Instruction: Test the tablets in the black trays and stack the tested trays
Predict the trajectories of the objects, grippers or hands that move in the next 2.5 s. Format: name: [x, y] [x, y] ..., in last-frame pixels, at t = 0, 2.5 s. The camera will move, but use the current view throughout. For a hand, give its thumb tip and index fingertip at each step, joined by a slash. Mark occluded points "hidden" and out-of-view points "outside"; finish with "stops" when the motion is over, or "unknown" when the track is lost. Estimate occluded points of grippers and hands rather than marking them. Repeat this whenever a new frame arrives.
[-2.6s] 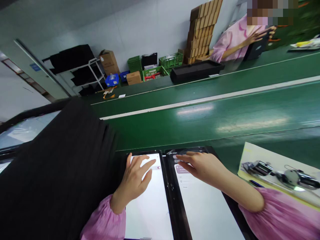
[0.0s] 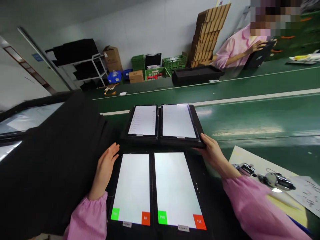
black tray with two tablets: [161, 123] [185, 122]
clear screen film: [178, 190] [178, 201]
left hand: [110, 148]/[115, 144] [151, 172]/[156, 175]
right hand: [198, 133]/[191, 137] outside

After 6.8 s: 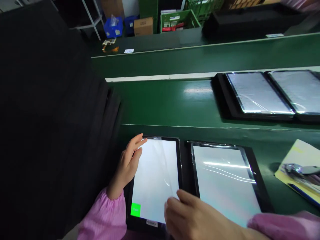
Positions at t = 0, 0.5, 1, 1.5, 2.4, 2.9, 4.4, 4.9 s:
clear screen film: [156, 179] [171, 117] [170, 131] [172, 132] [166, 180] stops
left hand: [141, 146]/[142, 135] [118, 199]/[126, 176] [142, 203]/[135, 179] [139, 160]/[136, 154] [141, 210]/[133, 182] [147, 188]/[136, 167] [138, 176]/[129, 153] [128, 159]/[128, 144]
right hand: [165, 218]/[166, 220] [193, 115]/[195, 114] [197, 130]/[191, 124] [198, 136]/[193, 130] outside [263, 239]/[247, 221] [250, 138]/[237, 135] [249, 138]/[238, 135]

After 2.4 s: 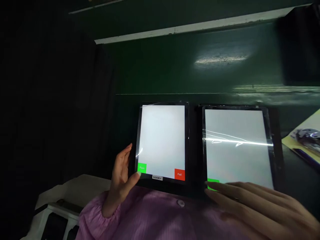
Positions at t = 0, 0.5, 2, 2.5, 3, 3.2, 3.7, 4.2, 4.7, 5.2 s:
left hand: [136, 168]/[130, 148] [142, 152]/[132, 135] [133, 142]/[125, 122] [122, 125]/[124, 114] [139, 96]/[142, 96] [138, 98]/[140, 96] [136, 103]/[136, 100] [136, 103]/[138, 101] [130, 101]/[130, 97] [132, 158]/[125, 143]
right hand: [220, 210]/[198, 191] [250, 189]/[237, 176] [264, 98]/[248, 98] [264, 98]/[250, 98] [285, 92]/[259, 100] [283, 94]/[256, 100] [263, 102]/[251, 103] [269, 102]/[257, 104] [288, 102]/[268, 104] [247, 202]/[232, 193]

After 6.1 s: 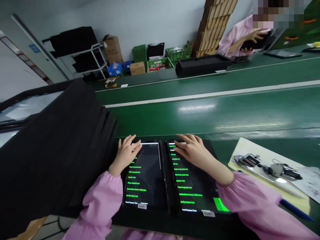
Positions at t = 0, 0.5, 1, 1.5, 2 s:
left hand: [140, 147]/[142, 144] [136, 151]/[139, 147] [137, 152]/[140, 149] [129, 145]/[127, 140] [138, 150]/[130, 138]
right hand: [176, 150]/[174, 148] [179, 149]/[176, 147] [179, 148]/[175, 149] [205, 140]/[208, 130] [205, 150]/[209, 134]

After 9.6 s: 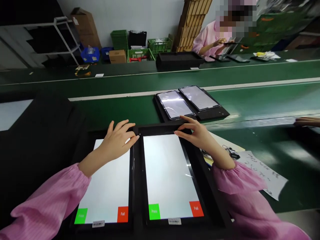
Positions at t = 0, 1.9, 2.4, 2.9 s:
clear screen film: [170, 177] [165, 153] [166, 120] [168, 119]
right hand: [175, 131]/[177, 132] [171, 141]/[171, 145] [182, 113]/[183, 114] [183, 114]/[185, 115]

